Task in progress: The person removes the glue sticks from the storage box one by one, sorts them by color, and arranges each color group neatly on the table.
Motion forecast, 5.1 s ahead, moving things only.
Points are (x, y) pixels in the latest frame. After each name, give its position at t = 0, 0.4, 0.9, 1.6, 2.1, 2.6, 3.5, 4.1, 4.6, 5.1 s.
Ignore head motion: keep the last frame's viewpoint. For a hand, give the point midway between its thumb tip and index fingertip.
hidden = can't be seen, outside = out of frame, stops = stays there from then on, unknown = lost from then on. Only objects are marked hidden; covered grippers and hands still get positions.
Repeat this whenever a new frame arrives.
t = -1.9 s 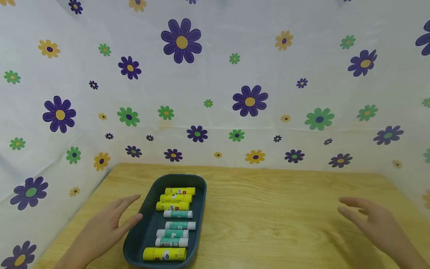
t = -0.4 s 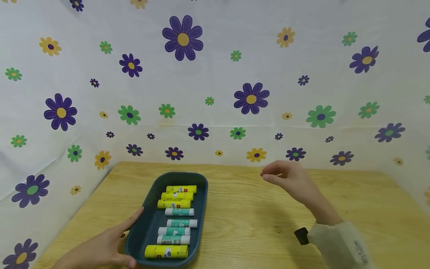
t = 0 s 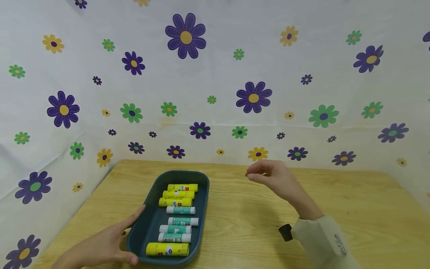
green and white glue stick: (183, 221) (183, 221) (183, 221) (183, 221) (183, 221) (183, 221) (180, 218) (197, 194) (225, 183) (245, 185)
right hand: (248, 174) (229, 174) (211, 178) (193, 187) (181, 195) (175, 206) (177, 211) (193, 184) (223, 173) (244, 175)

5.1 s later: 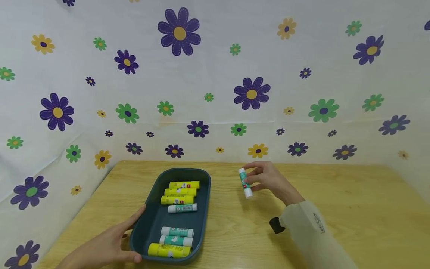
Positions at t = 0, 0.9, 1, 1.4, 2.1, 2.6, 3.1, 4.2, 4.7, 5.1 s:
green and white glue stick: (245, 183) (251, 192) (250, 192) (249, 193) (245, 191) stops
right hand: (243, 173) (254, 182) (253, 183) (252, 183) (255, 176) (241, 168) (217, 166) (177, 181) (179, 186) (179, 191)

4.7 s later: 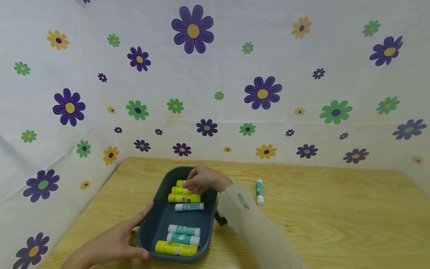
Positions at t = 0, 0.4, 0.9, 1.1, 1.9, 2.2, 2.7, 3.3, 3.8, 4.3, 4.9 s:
yellow glue stick: (184, 198) (184, 198) (184, 199) (184, 200) (183, 185) (195, 176) (216, 173) (237, 180) (254, 189) (265, 209) (270, 226)
right hand: (187, 184) (186, 189) (188, 194) (188, 197) (189, 182) (199, 175) (220, 172) (240, 177) (255, 183) (265, 198) (270, 216)

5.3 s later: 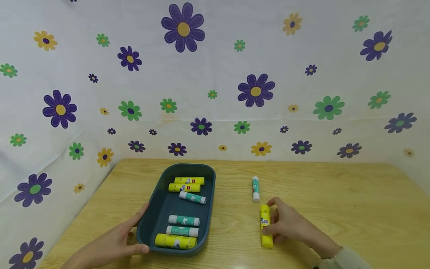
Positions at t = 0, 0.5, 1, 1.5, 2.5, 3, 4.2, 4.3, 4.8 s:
yellow glue stick: (266, 226) (264, 226) (263, 226) (258, 225) (255, 230) (261, 233) (255, 231) stops
right hand: (264, 215) (263, 215) (265, 212) (267, 208) (250, 222) (254, 224) (255, 197) (254, 190) (218, 175)

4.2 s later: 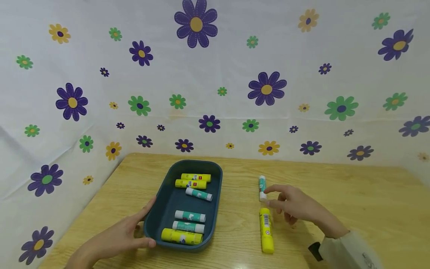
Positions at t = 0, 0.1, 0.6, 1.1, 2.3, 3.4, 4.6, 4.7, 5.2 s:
green and white glue stick: (190, 216) (190, 216) (190, 216) (190, 216) (189, 221) (216, 181) (281, 185) (280, 185) (277, 189)
right hand: (263, 197) (262, 190) (226, 173) (195, 192) (187, 214) (216, 175) (279, 179) (280, 179) (278, 182)

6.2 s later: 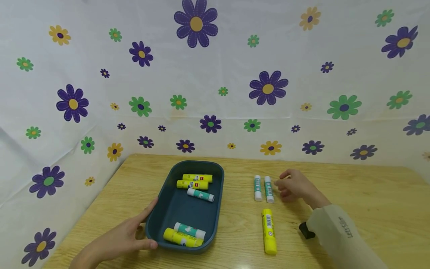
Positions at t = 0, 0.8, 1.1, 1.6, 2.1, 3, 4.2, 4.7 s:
right hand: (277, 180) (262, 161) (242, 158) (213, 167) (190, 192) (182, 213) (187, 228) (186, 228)

